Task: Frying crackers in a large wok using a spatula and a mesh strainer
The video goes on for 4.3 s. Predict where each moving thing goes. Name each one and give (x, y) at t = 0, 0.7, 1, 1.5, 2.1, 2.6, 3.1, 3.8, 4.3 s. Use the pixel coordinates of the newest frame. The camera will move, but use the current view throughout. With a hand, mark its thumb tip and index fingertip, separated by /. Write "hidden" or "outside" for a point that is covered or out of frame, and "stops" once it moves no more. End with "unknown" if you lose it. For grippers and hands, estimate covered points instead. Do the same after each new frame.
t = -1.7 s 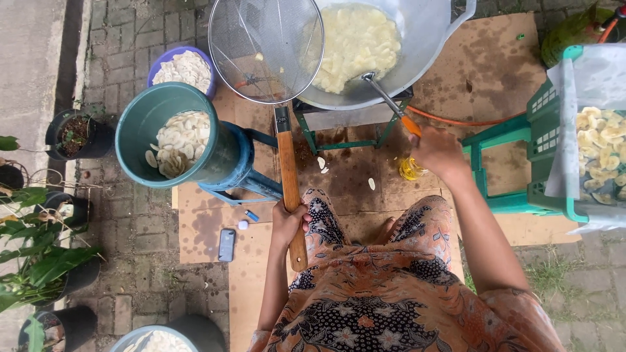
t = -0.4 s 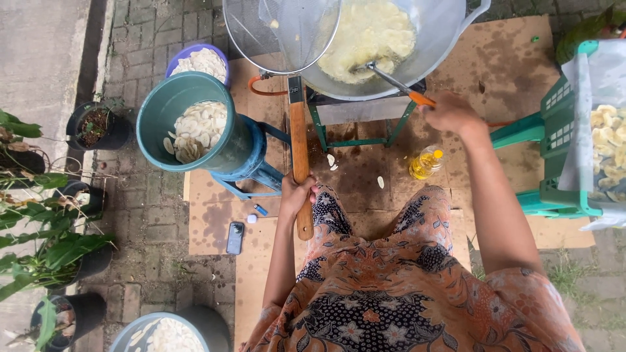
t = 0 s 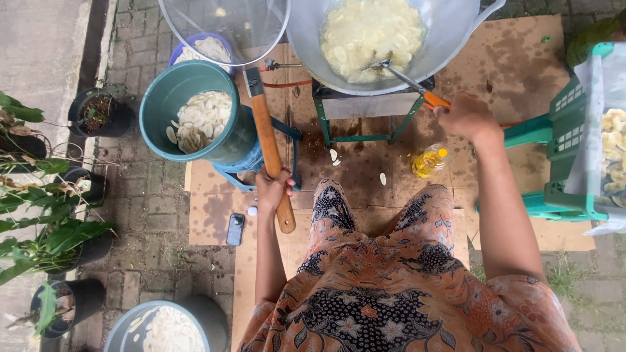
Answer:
mesh strainer with wooden handle: (242, 51) (213, 69) (200, 74) (212, 63) (206, 67) stops
metal spatula with orange handle: (409, 82) (410, 79) (412, 81) (409, 78) (408, 80) (417, 77) (404, 80) (400, 73) (429, 33)
left hand: (290, 171)/(286, 167) (272, 163)/(270, 173) (259, 159)/(267, 166) (257, 156)/(255, 154) (258, 143)/(252, 150) (258, 145)/(242, 148) (253, 136)/(242, 149) stops
right hand: (431, 114)/(443, 112) (435, 110)/(451, 125) (433, 115)/(442, 112) (432, 111)/(441, 108) (432, 118)/(444, 119) (446, 119)/(452, 110) (425, 121)/(431, 116) (423, 103)/(429, 99) (446, 70)/(453, 81)

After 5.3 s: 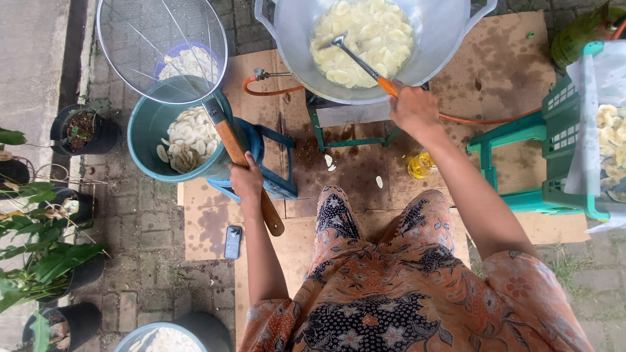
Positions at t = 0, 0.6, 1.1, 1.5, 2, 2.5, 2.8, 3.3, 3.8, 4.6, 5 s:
metal spatula with orange handle: (364, 66) (369, 62) (365, 59) (356, 56) (350, 38) (358, 25) (364, 40) (361, 37) (362, 26) (349, 37) (354, 34)
right hand: (392, 101)/(392, 88) (394, 94)/(395, 82) (388, 92)/(392, 82) (376, 87)/(379, 77) (364, 71)/(370, 65) (372, 65)/(380, 66) (386, 72)/(391, 55) (381, 69)/(386, 58) (381, 52)/(375, 64) (380, 58)/(368, 67) (374, 56)/(368, 67)

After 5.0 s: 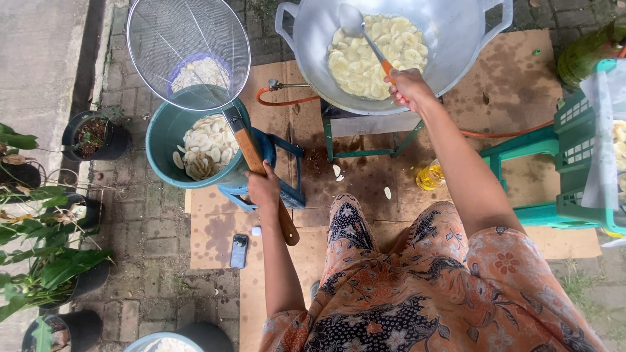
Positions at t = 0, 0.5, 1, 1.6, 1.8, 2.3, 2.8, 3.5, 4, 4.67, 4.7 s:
metal spatula with orange handle: (374, 48) (376, 50) (382, 43) (393, 54) (385, 48) (379, 56) (387, 77) (459, 102) (430, 113) (442, 63) (443, 61)
right hand: (393, 69)/(386, 80) (398, 72)/(389, 83) (405, 70)/(395, 80) (418, 78)/(414, 88) (405, 77)/(401, 86) (402, 80)/(395, 90) (416, 106)/(416, 110) (493, 136)/(499, 125) (458, 148)/(471, 151) (481, 115)/(480, 105) (480, 115)/(480, 105)

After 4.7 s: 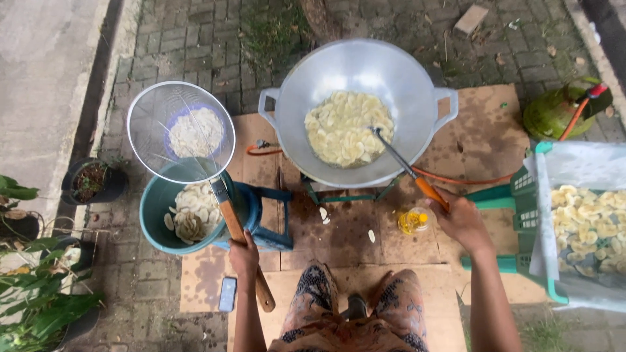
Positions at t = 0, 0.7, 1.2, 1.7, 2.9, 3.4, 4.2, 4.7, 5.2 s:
metal spatula with orange handle: (396, 156) (386, 187) (380, 174) (381, 178) (371, 161) (376, 157) (390, 143) (398, 143) (402, 144)
right hand: (427, 206)/(429, 193) (415, 232)/(416, 220) (402, 214)/(402, 210) (397, 216)/(399, 212) (388, 197)/(390, 192) (395, 193)/(395, 189) (403, 178)/(404, 177) (417, 176)/(416, 177) (418, 174)/(420, 176)

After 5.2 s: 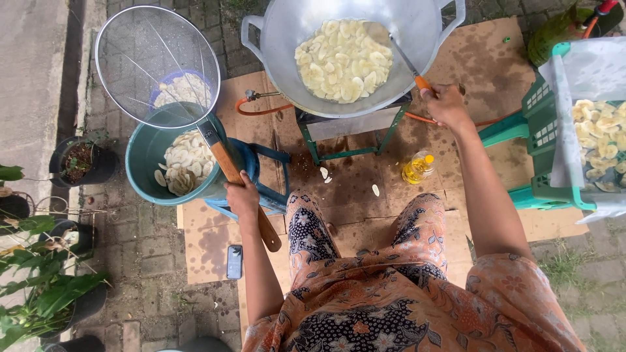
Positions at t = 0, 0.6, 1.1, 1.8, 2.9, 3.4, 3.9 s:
metal spatula with orange handle: (405, 59) (398, 64) (413, 63) (409, 64) (395, 72) (386, 76) (406, 92)
right hand: (424, 91)/(425, 96) (423, 95)/(423, 99) (435, 100)/(439, 99) (430, 99)/(433, 98) (417, 113)/(416, 113) (409, 115)/(410, 115) (424, 146)/(427, 151)

